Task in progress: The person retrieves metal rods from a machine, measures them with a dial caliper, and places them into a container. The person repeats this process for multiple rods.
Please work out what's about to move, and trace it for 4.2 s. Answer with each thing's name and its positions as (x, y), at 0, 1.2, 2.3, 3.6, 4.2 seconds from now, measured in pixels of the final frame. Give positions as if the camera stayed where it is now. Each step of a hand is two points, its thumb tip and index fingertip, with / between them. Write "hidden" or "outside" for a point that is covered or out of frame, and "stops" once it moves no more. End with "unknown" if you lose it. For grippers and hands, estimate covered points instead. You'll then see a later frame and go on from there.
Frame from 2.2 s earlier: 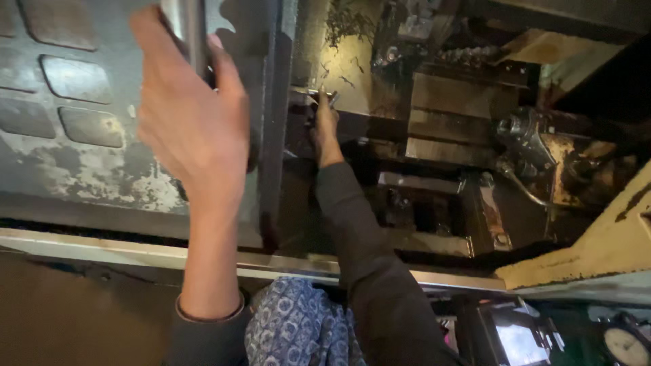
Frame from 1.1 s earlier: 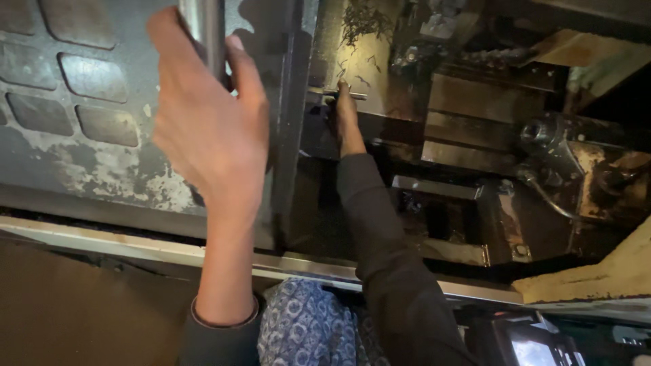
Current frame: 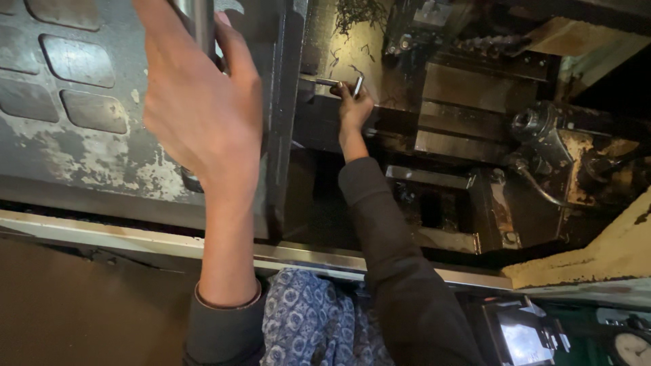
grey sliding machine door with handle: (97, 124) (105, 130) (170, 157) (398, 174) (439, 175)
machined steel rod: (358, 87) (358, 91) (443, 248) outside outside
steel rod: (321, 81) (321, 83) (344, 109) hidden hidden
left hand: (220, 20)/outside (211, 30)/outside (268, 106)/(251, 112) outside outside
right hand: (342, 86)/(344, 85) (343, 88)/(345, 86) (424, 224)/(436, 225) outside outside

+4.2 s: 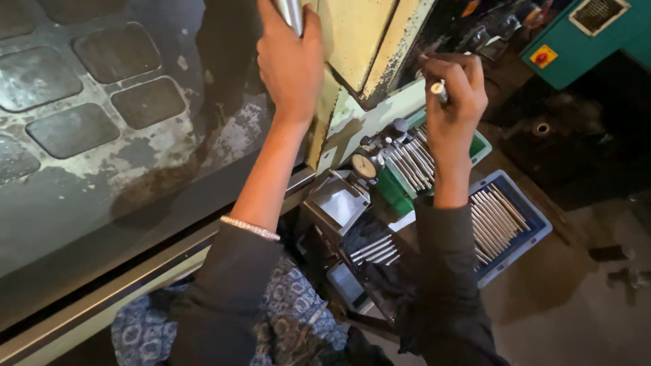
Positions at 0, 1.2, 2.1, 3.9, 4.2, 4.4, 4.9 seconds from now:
machined steel rod: (441, 95) (436, 94) (426, 99) (356, 194) (355, 188) (358, 183) (360, 178)
left hand: (308, 9)/outside (309, 15)/outside (309, 17)/(278, 2) unknown
right hand: (429, 75)/(427, 64) (427, 81)/(429, 59) (428, 78)/(426, 62) (343, 203)/(346, 197) (345, 198)/(348, 190) (348, 192)/(350, 184) (349, 188)/(355, 177)

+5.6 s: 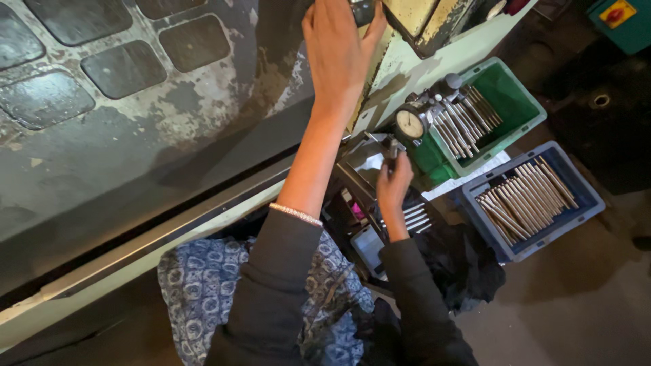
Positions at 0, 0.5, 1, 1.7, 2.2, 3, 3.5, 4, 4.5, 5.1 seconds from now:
machined steel rod: (393, 153) (388, 152) (375, 186) (374, 181) (353, 179) (347, 186) (348, 187) (364, 189) (324, 216) (351, 185)
dark metal snap gauge: hidden hidden hidden (339, 182) (328, 196) (322, 206) (325, 206) (331, 192) (318, 179) (328, 170)
left hand: (383, 8)/outside (380, 7)/outside (330, 119)/(318, 99) (321, 169)/(334, 184) (325, 170)/(338, 184) (322, 174)/(332, 190) (330, 175)/(340, 191) (328, 173)/(340, 186) (304, 170)/(315, 175) (313, 157)/(325, 168)
right hand: (386, 163)/(397, 150) (398, 158)/(404, 142) (379, 187)/(379, 170) (356, 182)/(354, 180) (366, 183)/(361, 180) (356, 198)/(354, 192) (353, 201)/(355, 192) (344, 197)/(343, 191) (323, 221)/(327, 203) (348, 195)/(344, 191)

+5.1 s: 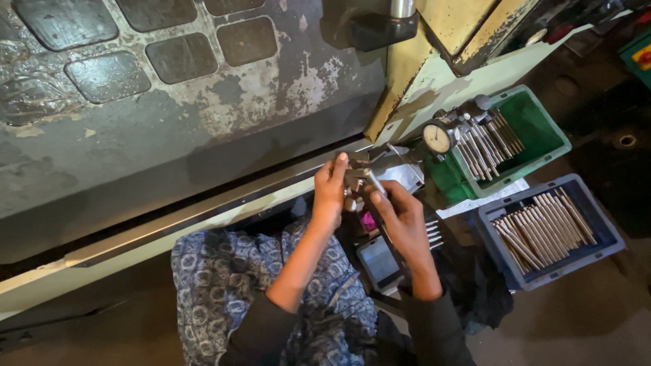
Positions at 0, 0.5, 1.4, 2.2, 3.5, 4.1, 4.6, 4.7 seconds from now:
machined steel rod: (377, 187) (360, 197) (356, 202) (393, 183) (429, 164) (436, 167) (467, 138) (470, 136)
dark metal snap gauge: (354, 171) (361, 173) (366, 168) (356, 162) (357, 196) (370, 198) (387, 210) hidden
square metal gauge block: hidden (356, 197) (353, 198) (361, 190) (417, 154) stops
left hand: (342, 156)/(351, 168) (353, 159)/(360, 169) (359, 156)/(361, 171) (342, 157)/(356, 169) (365, 196)/(364, 188) (377, 200)/(374, 192) (394, 215)/(390, 205) (398, 220)/(394, 211)
right hand: (374, 196)/(369, 192) (364, 208)/(367, 192) (359, 209)/(362, 211) (377, 186)/(372, 188) (420, 158)/(426, 155) (424, 160)/(438, 159) (459, 137)/(466, 132) (456, 141)/(461, 136)

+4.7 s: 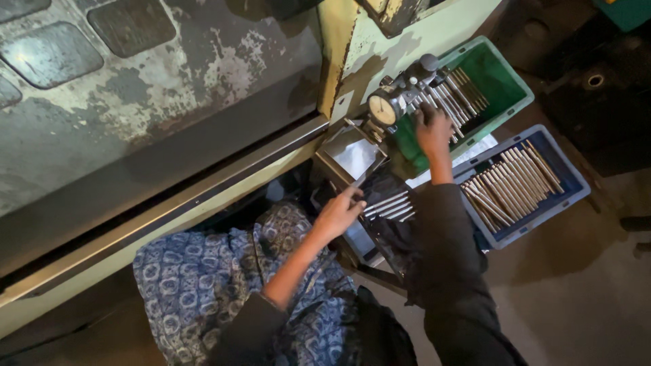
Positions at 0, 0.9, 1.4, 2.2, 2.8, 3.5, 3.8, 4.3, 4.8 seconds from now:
steel rod: (386, 201) (383, 197) (377, 194) (302, 221) (26, 280) outside outside outside outside
left hand: (363, 204)/(360, 194) (365, 212)/(356, 196) (378, 208)/(377, 202) (329, 223)/(314, 226) (194, 195)/(210, 216) outside outside outside outside
right hand: (416, 112)/(421, 105) (395, 185)/(406, 184) (399, 183)/(389, 183) (351, 186)/(334, 185) (272, 210)/(237, 203) outside outside outside outside

